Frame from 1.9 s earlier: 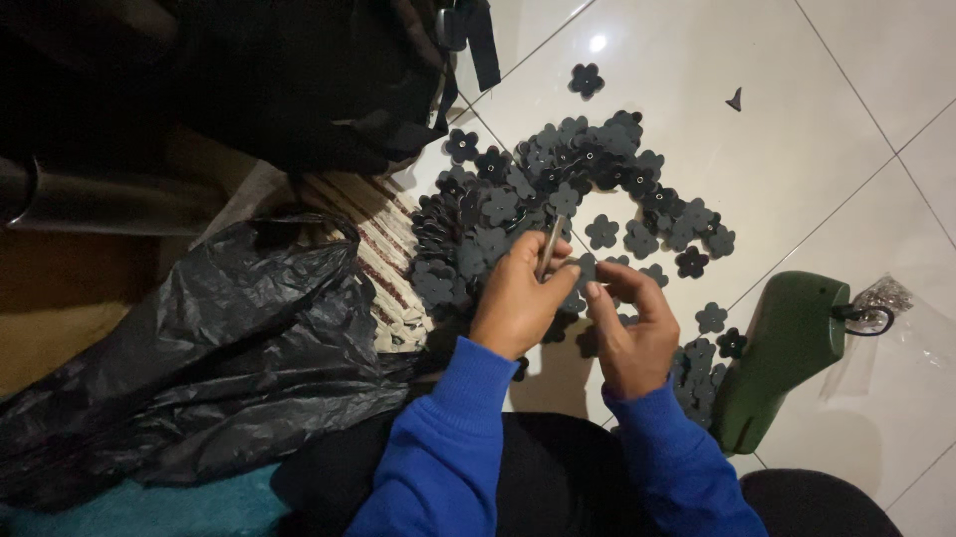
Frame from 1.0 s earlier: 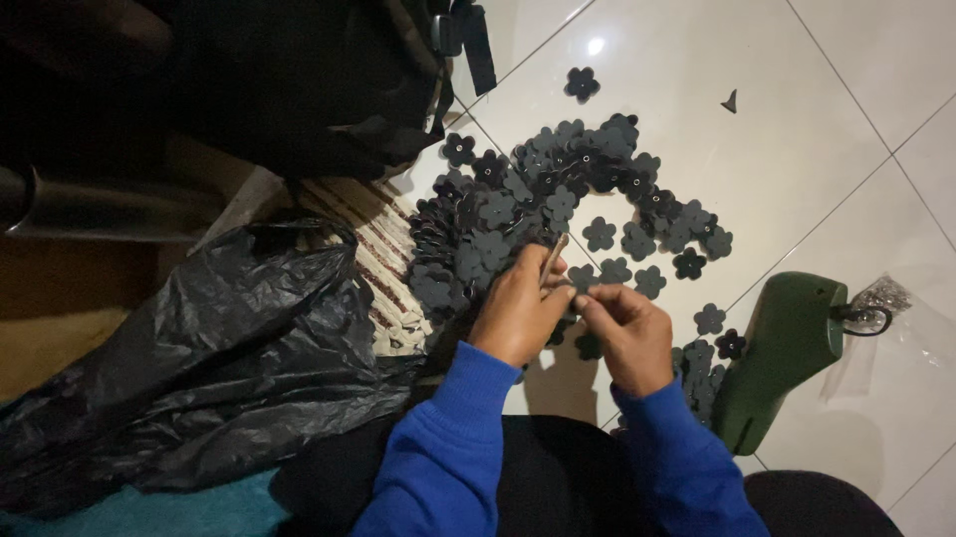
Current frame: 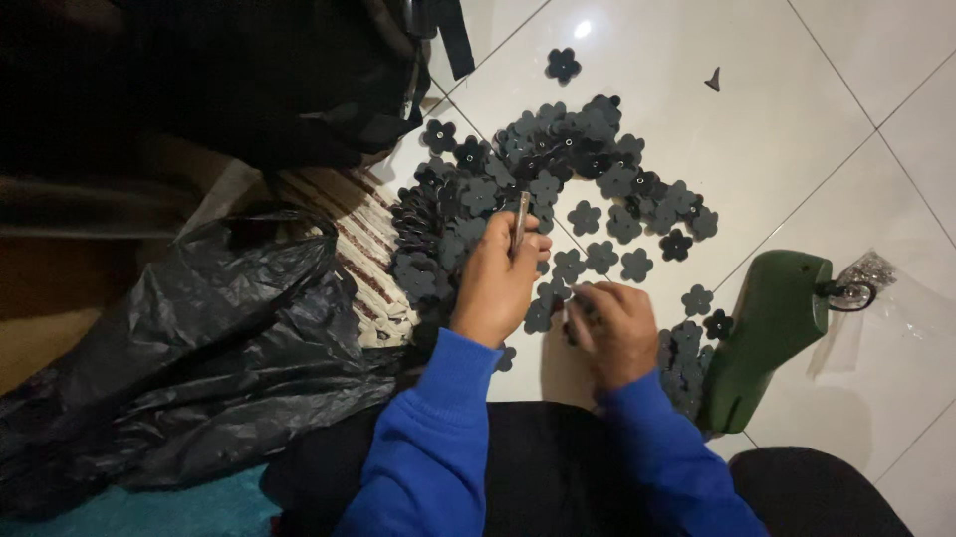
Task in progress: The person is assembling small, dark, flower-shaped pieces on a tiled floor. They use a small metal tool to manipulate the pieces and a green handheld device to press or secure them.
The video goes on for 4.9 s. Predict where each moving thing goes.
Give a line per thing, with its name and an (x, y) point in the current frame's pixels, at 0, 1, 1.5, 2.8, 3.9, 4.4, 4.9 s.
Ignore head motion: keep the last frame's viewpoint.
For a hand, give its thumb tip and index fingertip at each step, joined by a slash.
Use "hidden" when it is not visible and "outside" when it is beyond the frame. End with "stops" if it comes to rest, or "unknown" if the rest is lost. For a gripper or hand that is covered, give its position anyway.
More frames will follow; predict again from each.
small metal punch tool: (520, 222) (524, 213) (524, 198) (324, 205) (380, 182) (385, 187) (513, 216)
left hand: (534, 236)/(536, 225) (534, 232)/(535, 214) (537, 214)/(537, 198) (333, 199)/(345, 178) (409, 175)/(408, 165) (413, 179)/(412, 168) (534, 216)/(527, 231)
right hand: (576, 307)/(582, 287) (573, 465)/(565, 443) (581, 462)/(570, 440) (515, 303)/(516, 286) (513, 301)/(507, 282) (521, 320)/(520, 311) (521, 366)/(504, 338)

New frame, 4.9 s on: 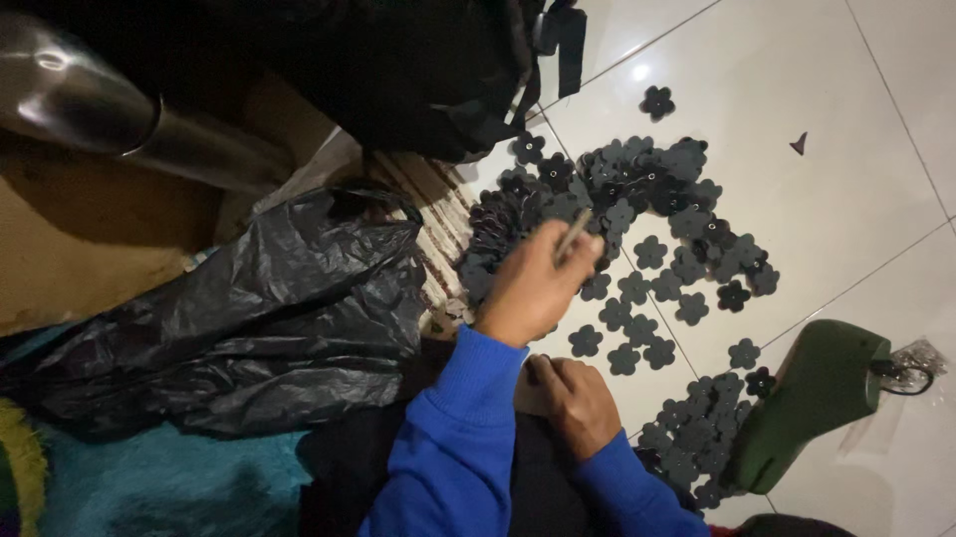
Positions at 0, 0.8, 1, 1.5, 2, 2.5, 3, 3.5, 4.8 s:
small metal punch tool: (572, 237) (590, 274) (580, 261) (573, 255) (569, 251) (566, 251) (573, 253) (586, 263) (576, 255)
dark flower-shaped piece: (535, 365) (606, 306) (605, 306) (597, 293) (602, 289) (599, 292) (601, 293) (613, 296) (602, 294)
left hand: (595, 242)/(581, 255) (616, 320)/(592, 291) (600, 294)/(586, 281) (587, 272)/(578, 272) (601, 275)/(578, 272) (587, 278)/(573, 270) (591, 278)/(579, 272) (592, 296)/(584, 283) (591, 288)/(581, 267)
right hand: (546, 385)/(536, 355) (617, 313)/(614, 307) (621, 312)/(619, 303) (628, 315)/(621, 296) (626, 316)/(623, 300) (616, 309)/(614, 294) (608, 310)/(606, 296) (605, 311)/(621, 288) (628, 316)/(631, 292)

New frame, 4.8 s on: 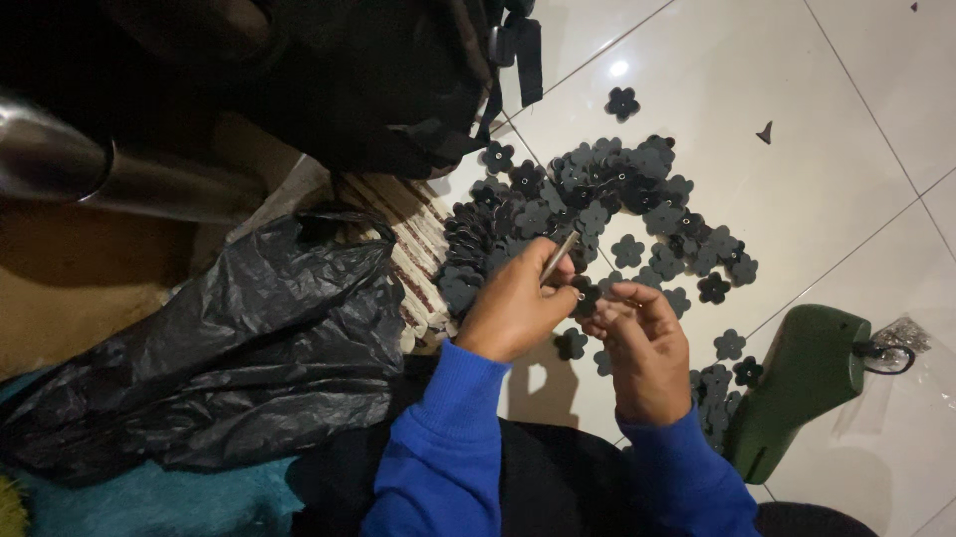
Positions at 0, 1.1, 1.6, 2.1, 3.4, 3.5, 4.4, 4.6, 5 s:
small metal punch tool: (557, 258) (539, 243) (529, 236) (527, 236) (523, 223) (519, 227) (501, 262) (470, 309) (449, 333)
dark flower-shaped piece: (584, 295) (580, 316) (568, 326) hidden hidden hidden hidden hidden hidden
left hand: (574, 290)/(563, 270) (568, 261)/(545, 260) (561, 248)/(541, 251) (561, 247)/(539, 251) (554, 232)/(532, 240) (552, 238)/(532, 242) (536, 267)/(527, 261) (495, 311)/(487, 301) (481, 330)/(467, 319)
right hand: (614, 315)/(616, 290) (592, 328)/(597, 318) (574, 325)/(578, 313) (558, 323)/(564, 319) outside outside outside outside outside/(566, 515)

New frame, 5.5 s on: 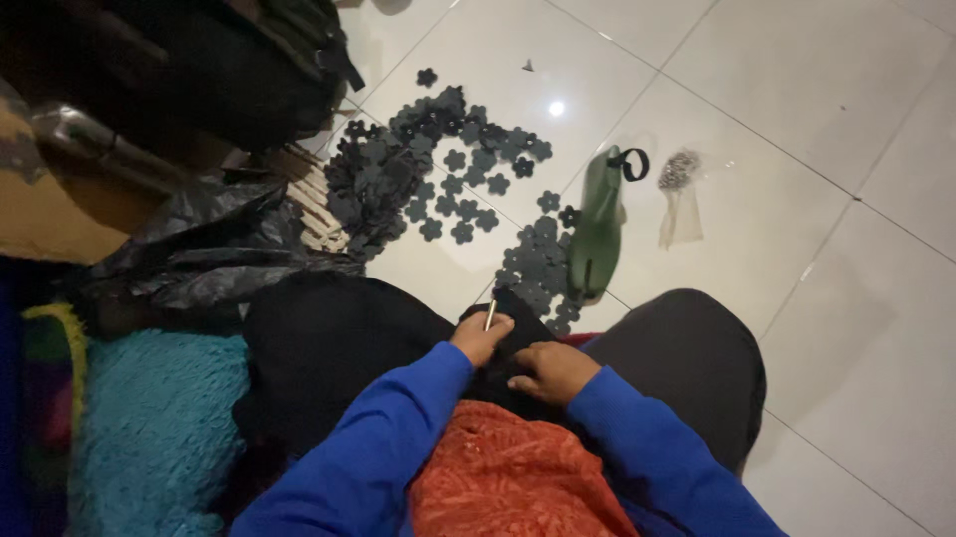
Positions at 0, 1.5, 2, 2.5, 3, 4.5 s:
small metal punch tool: (490, 315) (517, 332) (504, 346) (438, 206) (441, 233) (444, 235)
left hand: (515, 319)/(512, 321) (542, 351)/(528, 332) (528, 360)/(522, 345) (447, 197)/(456, 196) (465, 223)/(450, 216) (464, 237)/(455, 225)
right hand: (512, 386)/(518, 369) (574, 390)/(559, 330) (568, 409)/(550, 339) (557, 365)/(559, 333) (545, 353)/(548, 332) (532, 358)/(535, 341)

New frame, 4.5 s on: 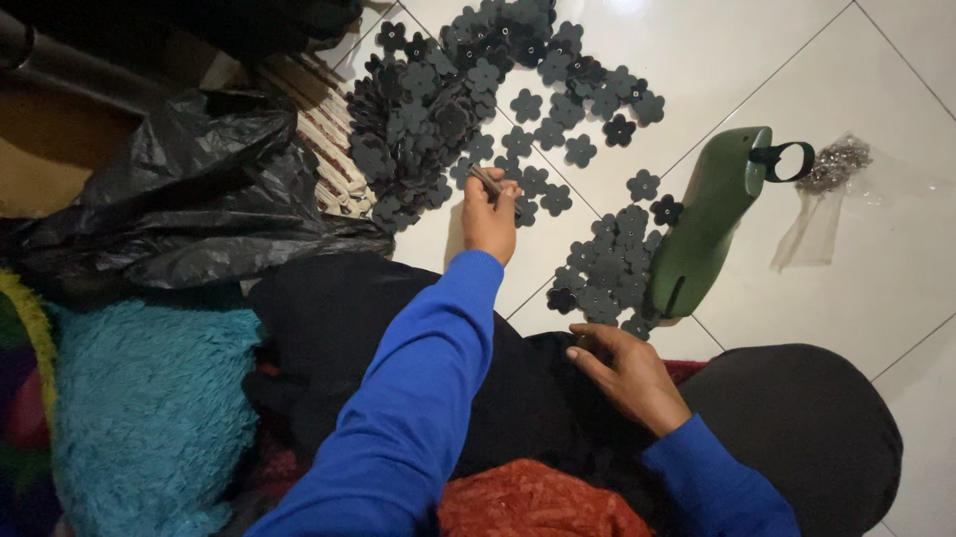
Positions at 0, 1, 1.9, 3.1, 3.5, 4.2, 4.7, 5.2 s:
small metal punch tool: (487, 180) (521, 203) (541, 201) (547, 202) (532, 196) (509, 186) (541, 204) (516, 182)
green plastic shoe last: (710, 216) (710, 204) (711, 207) (595, 234) (570, 241) (708, 287) (720, 273) (707, 270)
dark flower-shaped piece: (524, 212) hidden hidden hidden hidden (530, 210) (559, 241) (566, 244)
left hand: (511, 187)/(501, 170) (524, 210)/(527, 205) (536, 206)/(543, 201) (545, 200)/(554, 191) (552, 194)/(563, 185) (531, 208)/(509, 205) (554, 239)/(533, 227) (535, 177)/(531, 168)
right hand: (570, 353)/(575, 329) (649, 253)/(695, 223) (667, 257)/(740, 223) (588, 312)/(637, 232) (576, 308)/(614, 226) (699, 319)/(662, 313) (706, 302)/(673, 301) (686, 301)/(657, 297)

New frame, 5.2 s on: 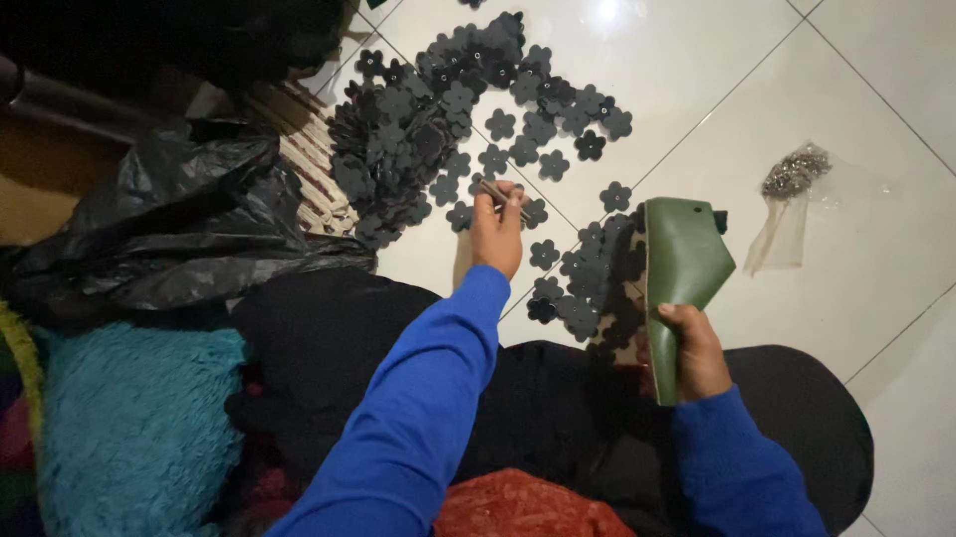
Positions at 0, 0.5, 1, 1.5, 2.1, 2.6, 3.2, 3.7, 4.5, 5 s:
small metal punch tool: (499, 197) (500, 192) (499, 192) (523, 197) (541, 212) (543, 213) (546, 214) (527, 207) (535, 201) (518, 187)
green plastic shoe last: (683, 276) (677, 280) (673, 281) (670, 281) (626, 262) (587, 254) (610, 241) (633, 231) (705, 246) (702, 247)
dark flower-shaped piece: (533, 213) (534, 214) (534, 215) (537, 215) hidden hidden hidden (544, 215) (552, 226) (572, 255)
left hand: (517, 191)/(513, 183) (520, 190)/(514, 180) (520, 192)/(514, 183) (538, 205)/(536, 198) (551, 207)/(549, 199) (547, 213)/(551, 195) (553, 216)/(554, 201) (544, 206)/(543, 198) (551, 228)/(533, 219) (522, 208)/(511, 193)
right hand: (667, 307)/(640, 305) (665, 310)/(645, 310) (662, 309)/(645, 306) (656, 313)/(651, 307) (600, 339)/(648, 272) (574, 326)/(626, 245) (583, 321)/(633, 253) (604, 303)/(645, 253) (683, 280)/(675, 269) (682, 274)/(670, 272)

